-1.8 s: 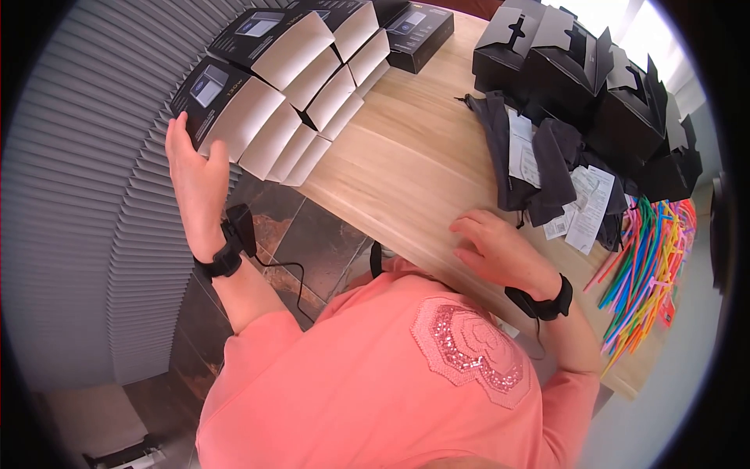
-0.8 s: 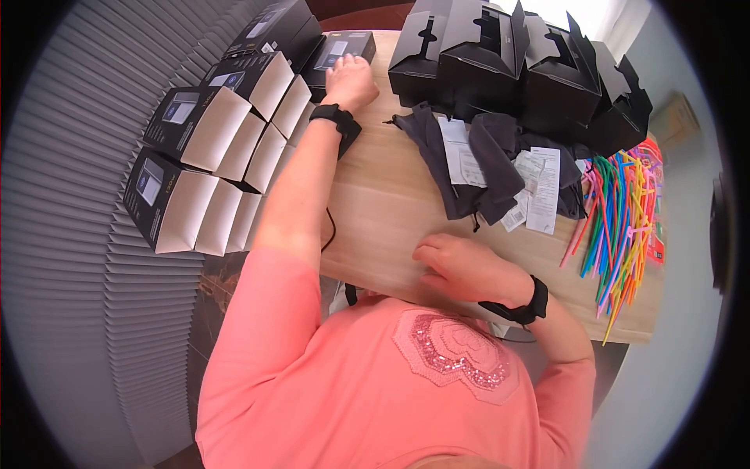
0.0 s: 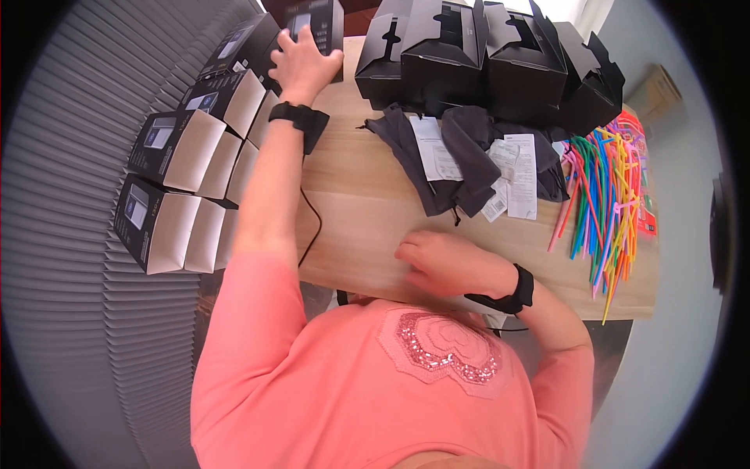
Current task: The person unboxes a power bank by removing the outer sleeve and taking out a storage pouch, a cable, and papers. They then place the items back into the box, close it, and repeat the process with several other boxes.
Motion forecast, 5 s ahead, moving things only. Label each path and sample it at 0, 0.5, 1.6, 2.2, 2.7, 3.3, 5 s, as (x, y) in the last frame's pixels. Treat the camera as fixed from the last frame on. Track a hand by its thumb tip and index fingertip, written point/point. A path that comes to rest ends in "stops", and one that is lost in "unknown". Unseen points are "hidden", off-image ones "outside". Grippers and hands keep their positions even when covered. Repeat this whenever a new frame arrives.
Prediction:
black printed power bank sleeve: (314, 33) (378, 144) (372, 241) (360, 181) (348, 163) (295, 78) (206, 78)
black inner box with hinged lid: hidden hidden (439, 276) (473, 272) stops
left hand: (334, 55)/(304, 28) (398, 234)/(366, 158) (323, 203)/(305, 216) (363, 209)/(350, 162) (332, 204)/(342, 164) (285, 157)/(279, 113) (292, 137)/(280, 117)
right hand: (413, 276)/(412, 263) (394, 231)/(445, 138) (435, 309)/(452, 234) (508, 335)/(530, 266) (512, 342)/(539, 266) (306, 114)/(301, 74) (304, 108)/(320, 100)

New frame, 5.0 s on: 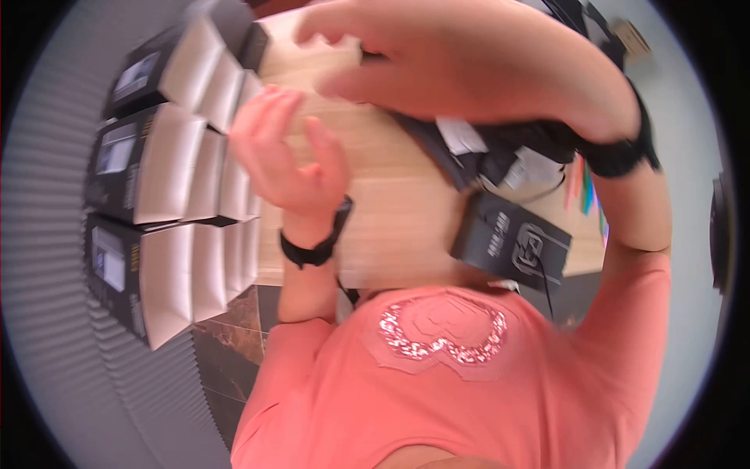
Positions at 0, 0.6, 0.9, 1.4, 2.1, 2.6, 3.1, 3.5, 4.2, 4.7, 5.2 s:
black inner box with hinged lid: (511, 240) (531, 250) (486, 245) (456, 235) (431, 240) (438, 230) (430, 241) (439, 222) (438, 232) (436, 230) (440, 235)
dark gray fabric pouch: hidden hidden hidden hidden hidden hidden hidden (442, 163) (390, 85) stops
white folded paper leaflet: hidden hidden hidden hidden hidden hidden hidden (488, 226) (488, 226) (426, 232) (441, 229)
left hand: (317, 118)/(301, 91) (509, 278)/(542, 213) (461, 281)/(491, 205) (383, 247)/(371, 166) (353, 208)/(346, 185) (369, 225)/(363, 200) (365, 235)/(356, 206) (373, 231)/(371, 210) (379, 235)/(377, 220) (375, 233)/(371, 216) (373, 235)/(370, 221)
right hand: (390, 70)/(407, 61) (571, 274)/(568, 247) (531, 282)/(530, 231) (502, 282)/(523, 199) (481, 252)/(466, 244) (481, 234)/(464, 217) (461, 232)/(453, 222) (495, 114)/(503, 119) (491, 220)/(479, 214) (456, 247)/(432, 231) (463, 221)/(459, 212)

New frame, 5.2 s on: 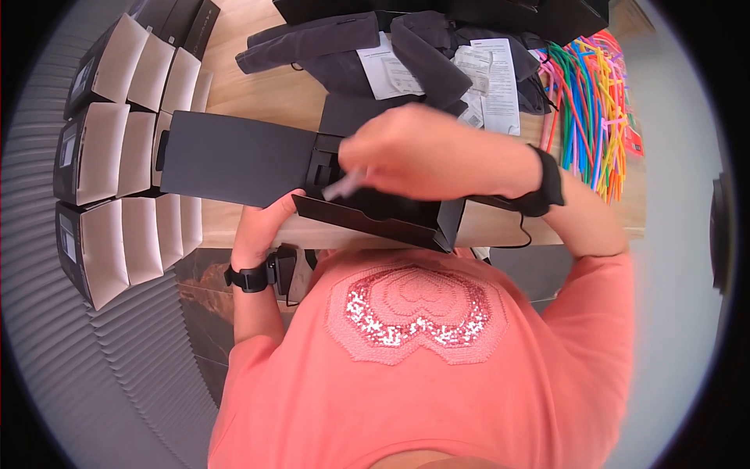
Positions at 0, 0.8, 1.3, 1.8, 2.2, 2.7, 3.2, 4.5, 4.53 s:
black inner box with hinged lid: (381, 193) (388, 187) (405, 185) (318, 100) (277, 50) outside outside outside outside
white folded paper leaflet: (347, 184) (377, 58) stops
left hand: (295, 194)/(295, 179) (300, 198)/(301, 178) (233, 201)/(241, 106) (195, 78)/(167, 56) (177, 14)/(175, 6) outside outside outside outside
right hand: (374, 174)/(368, 165) (468, 190)/(465, 177) (497, 183)/(489, 169) (447, 119)/(446, 94) (402, 94)/(406, 45) (634, 42)/(635, 27) (600, 1)/(597, 6) stops

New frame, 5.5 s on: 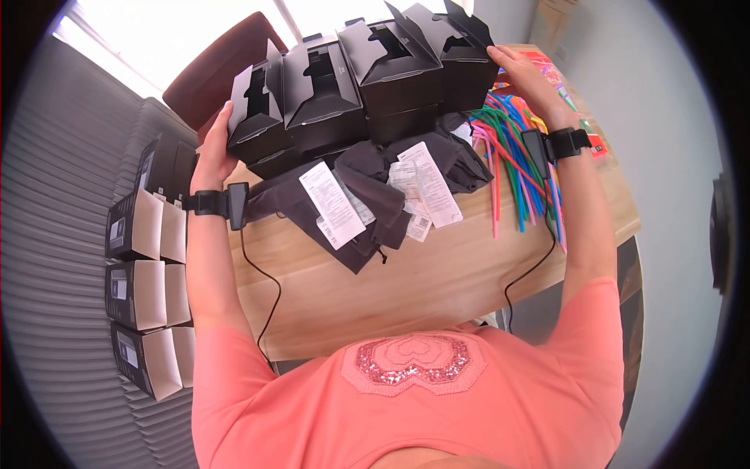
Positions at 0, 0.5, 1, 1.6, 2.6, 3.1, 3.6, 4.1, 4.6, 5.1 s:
black inner box with hinged lid: (258, 111) (259, 139) stops
black printed power bank sleeve: (156, 165) (156, 165) (156, 165) (144, 171) (163, 146) (170, 168) (192, 229) (320, 288) (317, 293) (316, 295)
left hand: (226, 103)/(248, 105) (196, 137)/(222, 133) (272, 273)/(286, 249) (280, 271)/(288, 258) (277, 271)/(283, 259) unknown
right hand: (490, 48)/(481, 51) (502, 58)/(502, 43) (205, 243)/(182, 211) (149, 159)/(155, 149) (161, 129)/(173, 128) unknown

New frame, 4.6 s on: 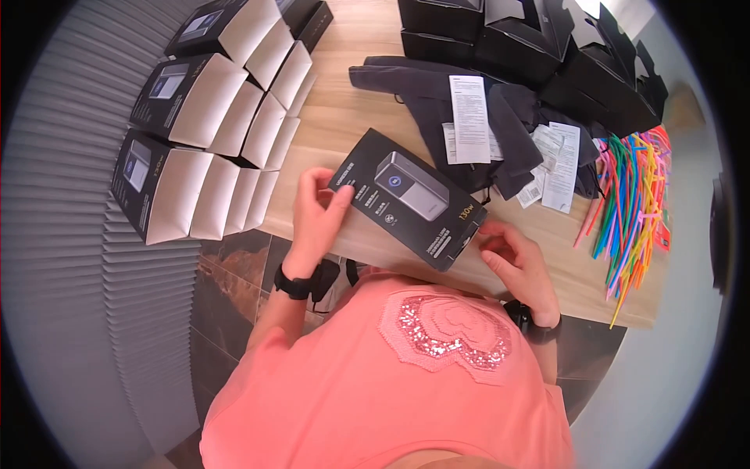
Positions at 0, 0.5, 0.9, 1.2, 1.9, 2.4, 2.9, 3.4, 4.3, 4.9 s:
black printed power bank sleeve: (408, 197) (407, 198) (407, 198) (407, 198) (407, 198) (409, 198) (413, 218) (344, 170) outside hidden
black inner box with hinged lid: hidden hidden hidden hidden hidden hidden (479, 260) (509, 252) (514, 250) (503, 245)
left hand: (347, 186)/(328, 183) (208, 211)/(203, 204) (215, 211)/(213, 203) (215, 209)/(214, 201) (224, 236)/(221, 230) (366, 183)/(340, 150) (358, 183)/(333, 196) (272, 149)/(262, 170) outside (463, 232)/(481, 155)
right hand: (485, 256)/(486, 232) (489, 240)/(483, 229) (493, 237)/(484, 229) (493, 236)/(485, 229) (494, 236)/(486, 230) (482, 260)/(493, 208) (467, 292)/(498, 214) (543, 311)/(567, 246) (540, 311)/(566, 245) (529, 305)/(563, 237)

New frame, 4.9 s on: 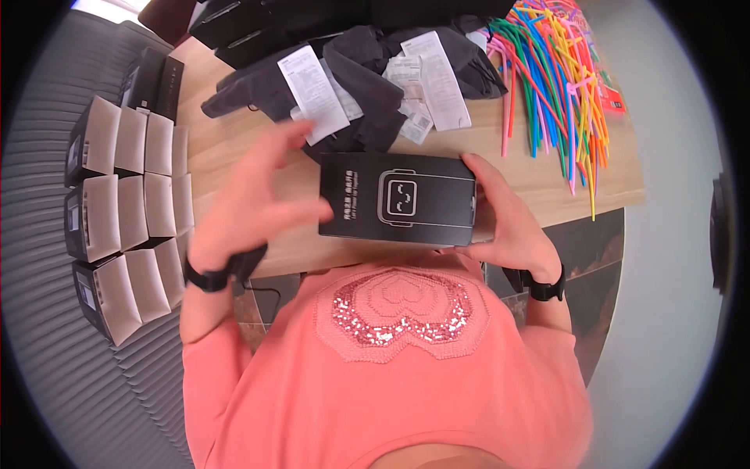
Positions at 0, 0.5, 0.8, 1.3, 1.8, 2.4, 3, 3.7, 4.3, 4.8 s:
black inner box with hinged lid: (397, 198) (382, 201) (367, 206) (362, 197) (366, 206) (373, 211) stops
dark gray fabric pouch: hidden hidden hidden (359, 193) (346, 205) (350, 59) (317, 80) stops
white folded paper leaflet: hidden hidden hidden hidden hidden (371, 210) (341, 206) (410, 74) (392, 67) (392, 67)
small white printed slip: hidden hidden hidden hidden hidden hidden hidden (374, 209) (357, 171) (332, 120)
left hand: (324, 215)/(311, 128) (311, 223)/(307, 156) (270, 204)/(276, 184) (282, 211)/(285, 201) (298, 230)/(294, 202) (300, 233)/(298, 205) stops
right hand: (461, 246)/(465, 156) (449, 250)/(454, 159) (434, 251)/(408, 209) (424, 180)/(401, 160) (384, 231)/(352, 215) (418, 64)/(391, 49) (376, 212)/(359, 203) (399, 72)/(395, 42) (382, 223)/(361, 214) (347, 129)/(346, 115)

